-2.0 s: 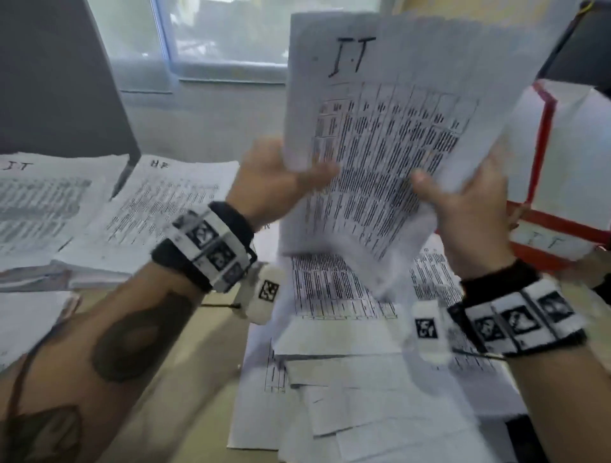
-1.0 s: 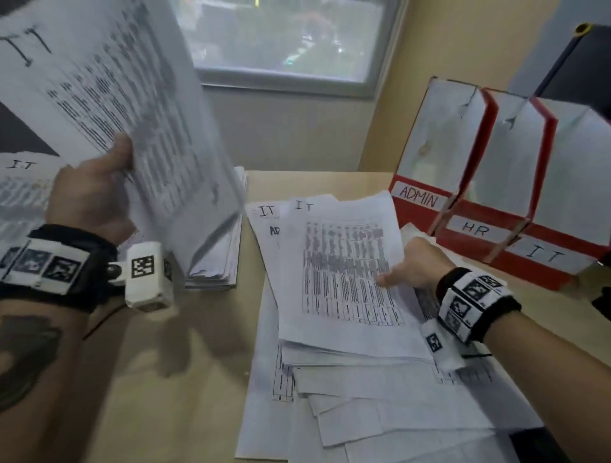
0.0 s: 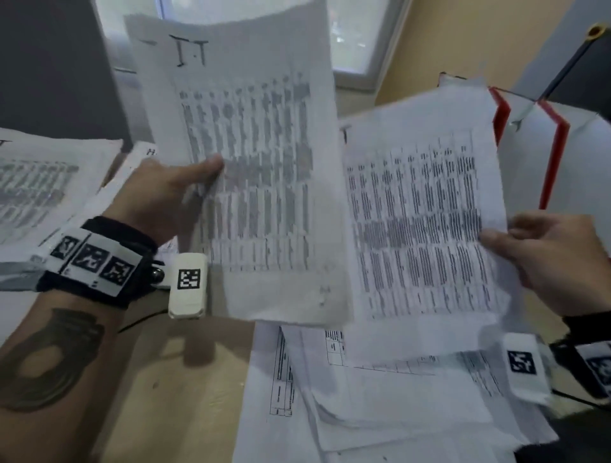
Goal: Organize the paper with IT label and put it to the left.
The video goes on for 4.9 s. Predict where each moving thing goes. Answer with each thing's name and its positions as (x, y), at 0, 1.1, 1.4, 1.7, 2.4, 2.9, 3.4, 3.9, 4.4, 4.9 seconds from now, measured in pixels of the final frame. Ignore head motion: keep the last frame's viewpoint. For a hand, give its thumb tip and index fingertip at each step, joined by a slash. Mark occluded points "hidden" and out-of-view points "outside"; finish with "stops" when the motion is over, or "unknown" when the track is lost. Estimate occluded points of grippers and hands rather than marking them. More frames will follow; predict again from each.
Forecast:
stack of IT-labeled papers: (250, 172) (337, 277) (334, 275) (336, 284) (356, 193) (423, 179) (468, 134) (423, 168) (251, 98) outside
IT-labeled paper sheet: (420, 229) (413, 156) (404, 161) (423, 172) hidden hidden hidden hidden hidden hidden
left hand: (221, 159)/(220, 165) (312, 246)/(305, 247) (312, 246)/(306, 244) (309, 242)/(304, 234) (308, 181)/(267, 128) (367, 169)/(357, 158) (390, 113)/(370, 142) (366, 188)/(350, 196) (188, 128)/(163, 154) outside
right hand: (476, 233)/(480, 226) (428, 253)/(430, 222) (440, 234)/(439, 217) (458, 245)/(454, 232) (462, 183)/(436, 176) (451, 180)/(464, 170) (498, 141)/(514, 121) (423, 202)/(438, 197) (387, 242)/(390, 228) (385, 314)/(375, 283)

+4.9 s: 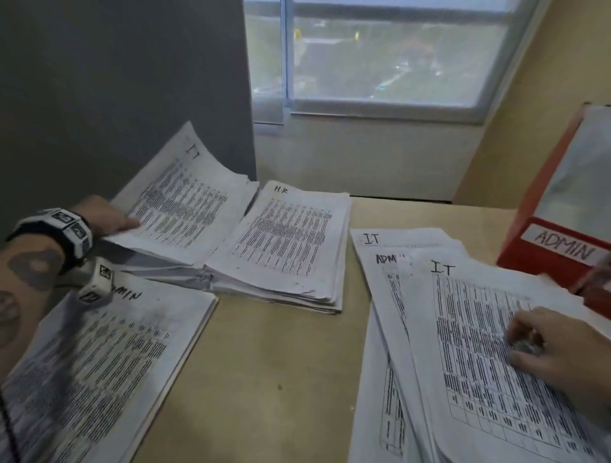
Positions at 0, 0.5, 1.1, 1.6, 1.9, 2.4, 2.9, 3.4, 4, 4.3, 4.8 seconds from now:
stack of IT-labeled papers: (180, 202) (188, 220) (215, 220) stops
stack of IT-labeled papers: (496, 358) (496, 358) (496, 358) (509, 367) (514, 363) (514, 361) (559, 394) (522, 389) (552, 410) (548, 403) (542, 402)
left hand: (139, 224)/(112, 226) (154, 232)/(111, 224) (453, 290)/(423, 261) (446, 249)/(427, 249) (449, 247)/(439, 245) (448, 256)/(444, 249) (435, 258)/(420, 264) (473, 241)/(476, 250) (424, 280)/(415, 263) (408, 256)/(416, 258) (433, 289)/(414, 264)
right hand: (508, 374)/(496, 335) (493, 352)/(504, 347) (491, 365)/(495, 323) (487, 296)/(494, 272) (470, 266)/(480, 238) (500, 252)/(493, 244) (579, 280)/(581, 277) (503, 276)/(505, 276) (565, 305)/(566, 302) (548, 300)/(550, 292) (534, 298)/(527, 288)

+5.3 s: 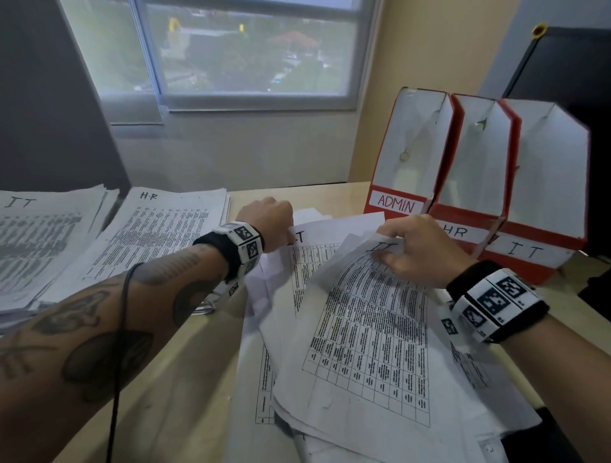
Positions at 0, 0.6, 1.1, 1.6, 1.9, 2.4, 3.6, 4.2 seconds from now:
stack of IT-labeled papers: (370, 334) (364, 333) (368, 337) (364, 334) (366, 339) (367, 343) (359, 343) (367, 348)
left hand: (293, 233)/(286, 229) (347, 225)/(342, 228) (292, 261)/(281, 245) (355, 228)/(343, 235) (301, 258)/(274, 251) (289, 282)/(279, 257) (332, 226)/(322, 220) (271, 252)/(267, 256)
right hand: (372, 257)/(369, 255) (371, 248)/(369, 244) (384, 253)/(368, 231) (363, 247)/(364, 242) (383, 254)/(377, 248) (374, 259)/(369, 258) (357, 259)/(353, 249) (375, 264)/(358, 262)

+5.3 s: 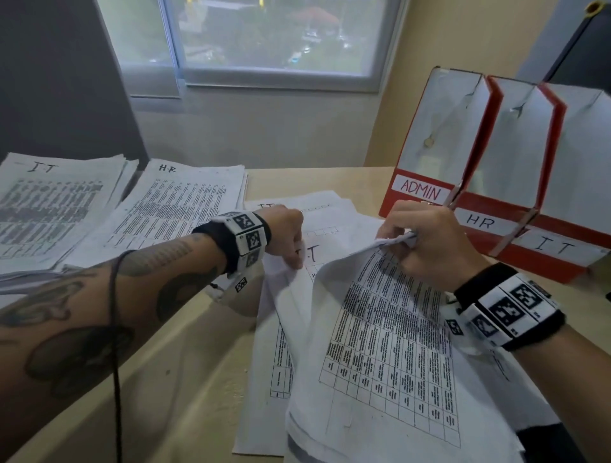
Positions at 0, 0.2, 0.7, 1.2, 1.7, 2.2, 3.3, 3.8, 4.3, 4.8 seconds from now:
stack of IT-labeled papers: (391, 344) (386, 338) (380, 338) (386, 343) (387, 345) (383, 339) (387, 349) (394, 352) (395, 355) (407, 360)
left hand: (305, 268)/(291, 249) (296, 247)/(290, 242) (314, 225)/(305, 216) (325, 236)/(303, 233) (307, 235)/(297, 225) (365, 194)/(355, 231) (363, 233)/(361, 235) (319, 274)/(315, 235) (319, 224)/(323, 235) (371, 221)/(356, 229)
right hand: (390, 248)/(378, 239) (390, 251)/(378, 249) (381, 248)/(374, 247) (385, 247)/(379, 216) (388, 250)/(385, 250) (384, 244)/(385, 241) (373, 257)/(373, 248) (396, 258)/(381, 248) (387, 266)/(386, 257) (420, 262)/(426, 250)

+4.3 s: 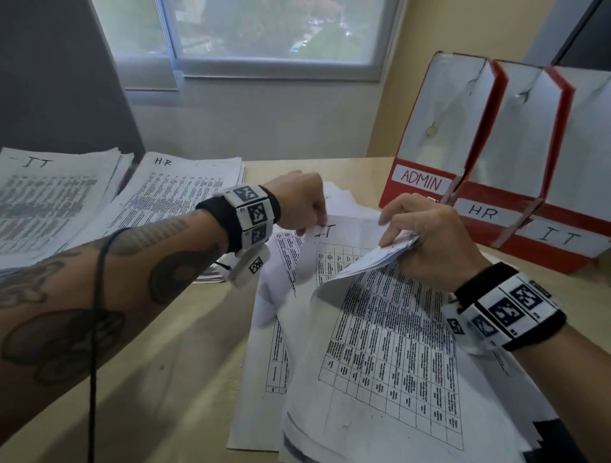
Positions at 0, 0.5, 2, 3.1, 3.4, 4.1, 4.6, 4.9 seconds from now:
stack of IT-labeled papers: (393, 348) (404, 354) (419, 329) (414, 85) (406, 137) (390, 128) (381, 150) (384, 152)
left hand: (316, 217)/(320, 227) (369, 212)/(353, 221) (434, 215)/(436, 201) (349, 68)/(341, 87) (356, 164)/(336, 171) (352, 102)/(334, 103) outside/(308, 24) (348, 119)/(316, 105)
right hand: (385, 258)/(384, 249) (420, 254)/(425, 241) (438, 241)/(442, 230) (483, 80)/(528, 64) (437, 159)/(452, 155) (472, 106)/(476, 93) (477, 66)/outside (441, 131)/(489, 95)

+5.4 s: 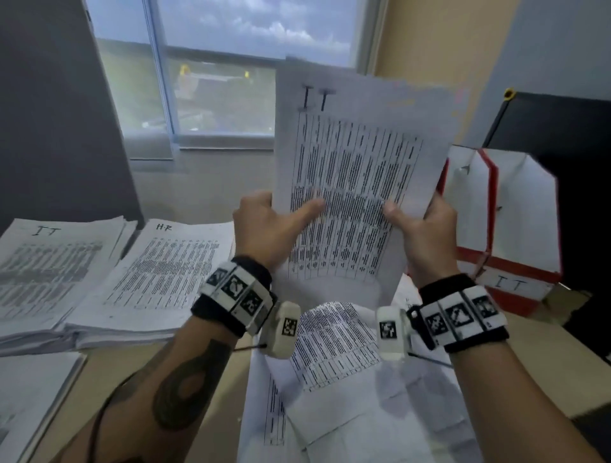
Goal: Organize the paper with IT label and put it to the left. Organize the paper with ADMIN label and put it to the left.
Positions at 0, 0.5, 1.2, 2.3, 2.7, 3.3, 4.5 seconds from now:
stack of IT-labeled papers: (353, 191) (345, 234) (60, 208) (38, 275) stops
ADMIN-labeled papers: (334, 348) (334, 348) (334, 348) (334, 348) (314, 330) (361, 332) (377, 335)
left hand: (324, 200)/(299, 216) (311, 269)/(304, 273) outside (265, 290)/(247, 274) (271, 291)/(249, 280) (338, 238)/(327, 252) (319, 258)/(325, 257)
right hand: (385, 207)/(392, 186) (370, 274)/(369, 269) (334, 328)/(333, 306) (339, 329)/(332, 298) (342, 331)/(330, 301) (344, 272)/(340, 266) (356, 282)/(359, 280)

